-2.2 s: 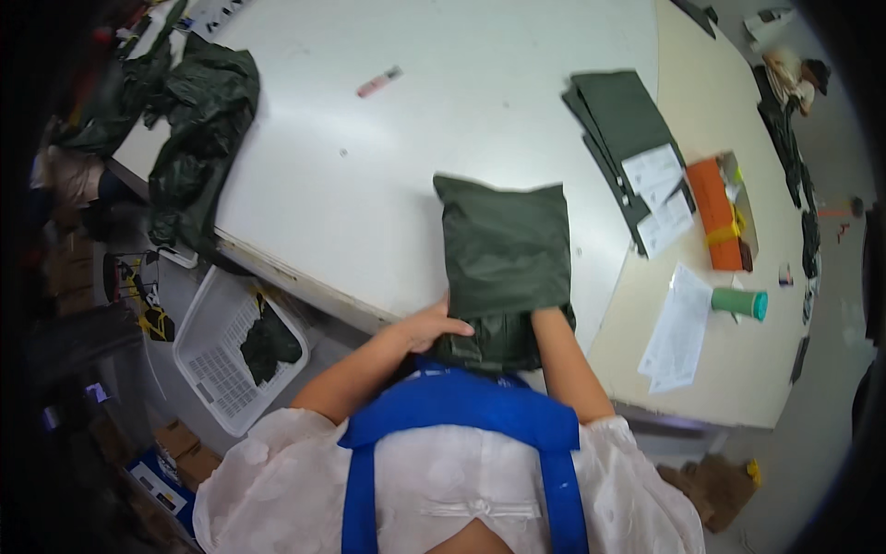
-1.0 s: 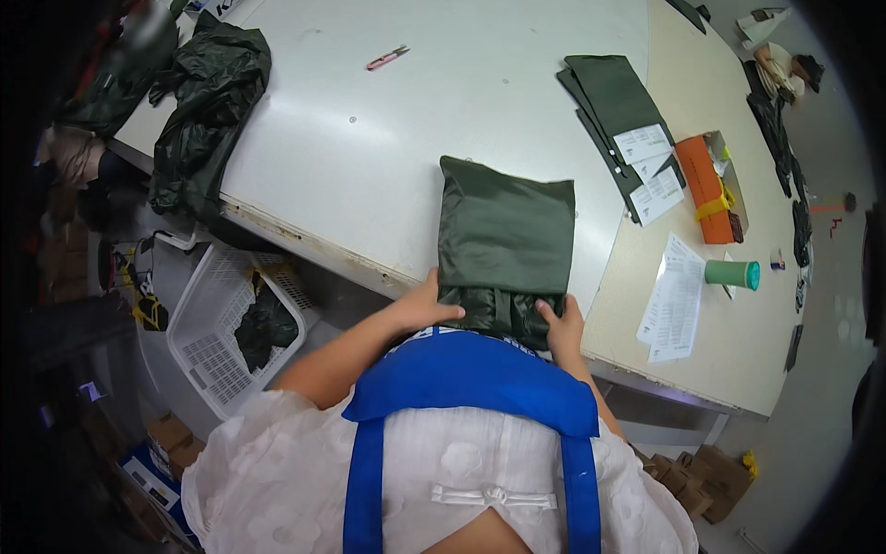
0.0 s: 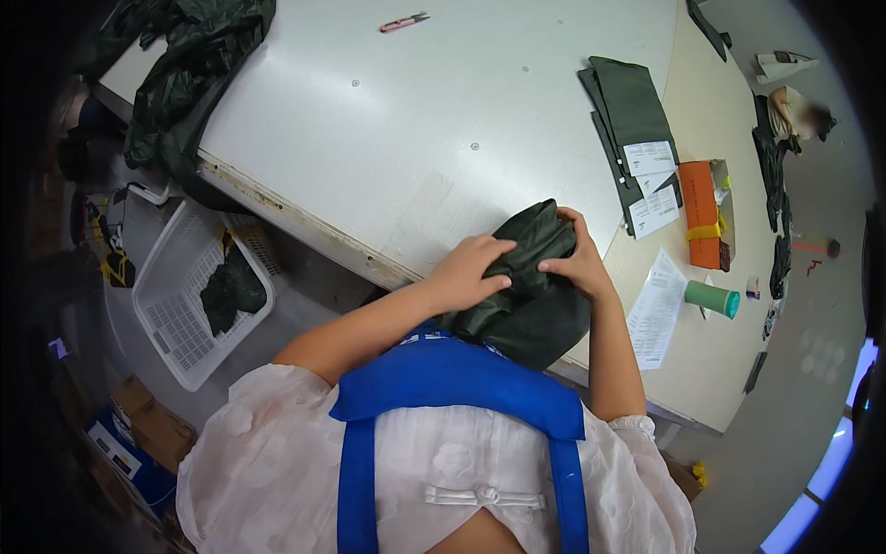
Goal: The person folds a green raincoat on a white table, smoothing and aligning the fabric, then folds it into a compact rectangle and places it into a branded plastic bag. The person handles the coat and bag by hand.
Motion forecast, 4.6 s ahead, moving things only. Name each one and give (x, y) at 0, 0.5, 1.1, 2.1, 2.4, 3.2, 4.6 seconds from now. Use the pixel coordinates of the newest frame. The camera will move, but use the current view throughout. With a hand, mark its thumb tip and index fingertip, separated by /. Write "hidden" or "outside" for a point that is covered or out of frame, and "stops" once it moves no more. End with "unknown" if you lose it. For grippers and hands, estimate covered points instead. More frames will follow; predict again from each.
green zip pouch with POSEIDON label: (543, 321) (557, 323) (559, 331) (559, 318) (552, 312) (545, 330) (569, 266)
folded green raincoat: (521, 263) (517, 278) (520, 284) (515, 278) (515, 271) (512, 281) (506, 248)
left hand: (505, 281)/(511, 242) (512, 266)/(518, 260) (511, 278)/(509, 270) (517, 265)/(527, 268) (509, 268)/(515, 267) (512, 233)/(512, 231) (481, 217)/(484, 217)
right hand: (537, 265)/(553, 212) (559, 280)/(565, 230) (576, 296)/(575, 237) (570, 267)/(552, 238) (571, 265)/(555, 238) (548, 266)/(551, 249) (479, 312)/(496, 271)

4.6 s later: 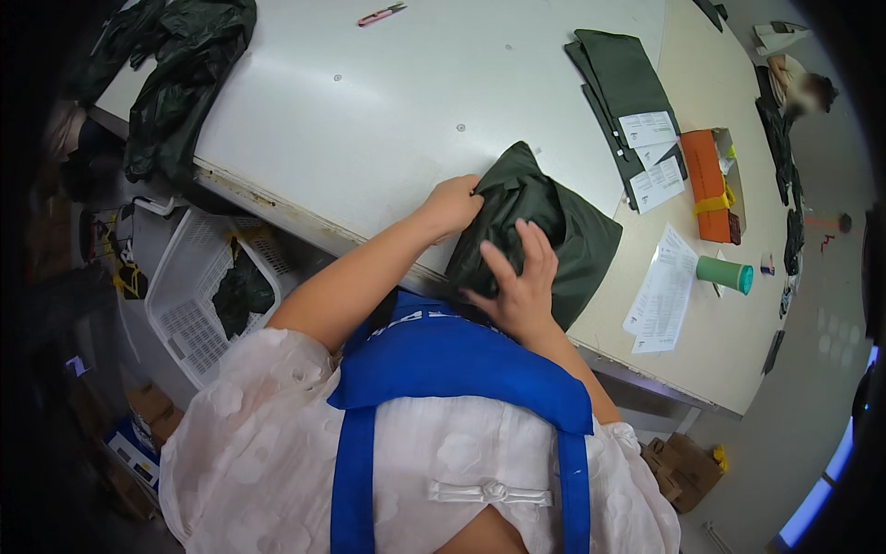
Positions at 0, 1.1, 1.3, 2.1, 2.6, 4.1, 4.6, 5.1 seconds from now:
green zip pouch with POSEIDON label: (565, 244) (558, 226) (553, 222) (538, 215) (526, 221) (532, 220) (529, 228) (530, 231)
folded green raincoat: (498, 229) (486, 232) (485, 236) (475, 229) (471, 191) hidden hidden hidden
left hand: (473, 199)/(477, 199) (470, 234)/(466, 233) (461, 236)/(457, 236) (446, 237)/(440, 234) (439, 228)/(431, 208) (462, 257)/(459, 233) (452, 223)/(447, 203) (449, 240)/(443, 229)
right hand: (473, 295)/(483, 251) (494, 254)/(480, 226) (487, 262)/(477, 225) (474, 245)/(474, 222) (453, 237)/(460, 214) (463, 272)/(473, 249) (455, 251)/(464, 221) (462, 258)/(468, 229)

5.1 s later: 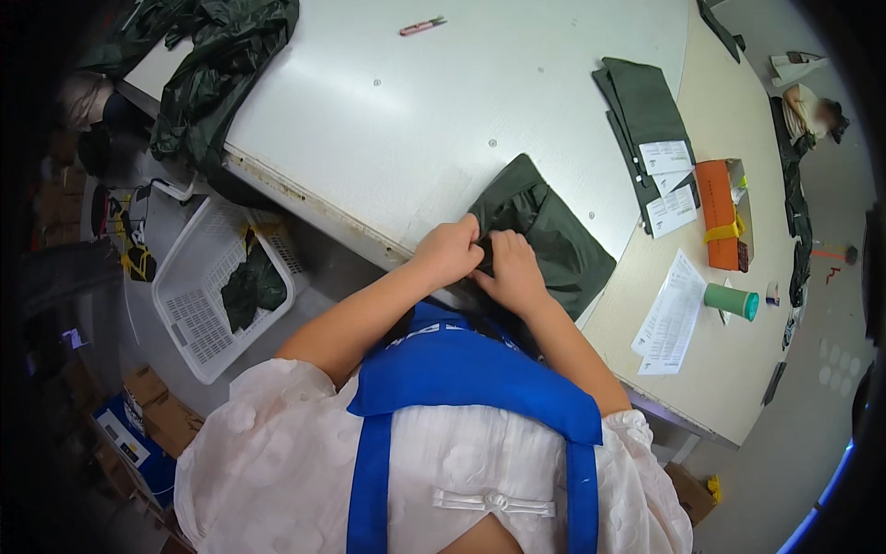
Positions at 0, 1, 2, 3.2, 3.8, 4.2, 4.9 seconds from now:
green zip pouch with POSEIDON label: (554, 247) (547, 258) (550, 261) (550, 251) (535, 256) (546, 256) (538, 257)
left hand: (476, 250)/(470, 239) (528, 245)/(524, 236) (529, 232)/(523, 223) (486, 288)/(502, 251) (495, 287)/(510, 240) (535, 268)/(547, 216) (536, 197)/(536, 160)
right hand: (486, 268)/(494, 241) (548, 264)/(570, 234) (471, 296)/(473, 290) (504, 256)/(512, 253) (548, 196)/(558, 193) (548, 254)/(579, 228) (558, 253)/(589, 234)

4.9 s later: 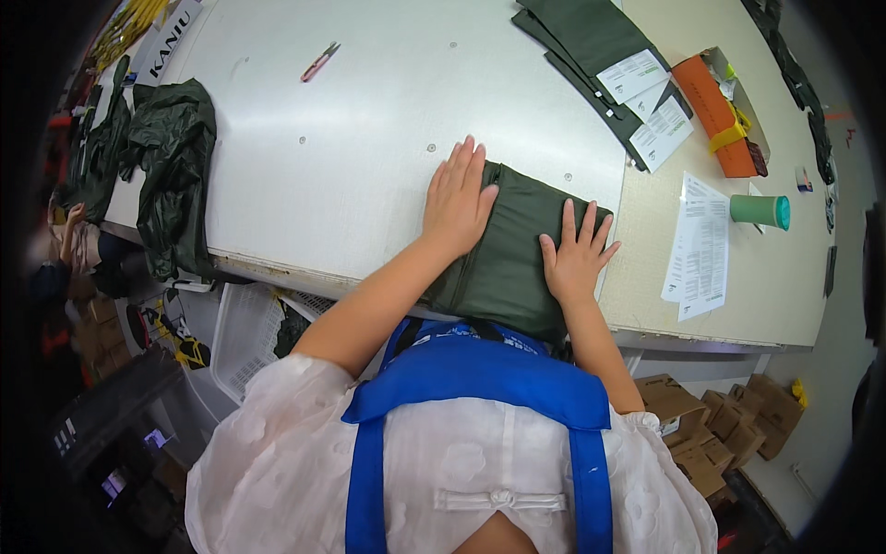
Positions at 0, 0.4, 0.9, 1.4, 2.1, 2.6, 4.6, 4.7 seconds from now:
green zip pouch with POSEIDON label: (518, 252) (515, 248) (523, 245) (514, 252) (540, 340) (546, 373) hidden hidden
left hand: (490, 194)/(476, 154) (488, 191)/(484, 161) (486, 265)/(483, 221) (449, 228)/(436, 213) (463, 335)/(475, 280) (480, 380)/(491, 321) (402, 350)/(395, 338) (400, 349)/(393, 338)

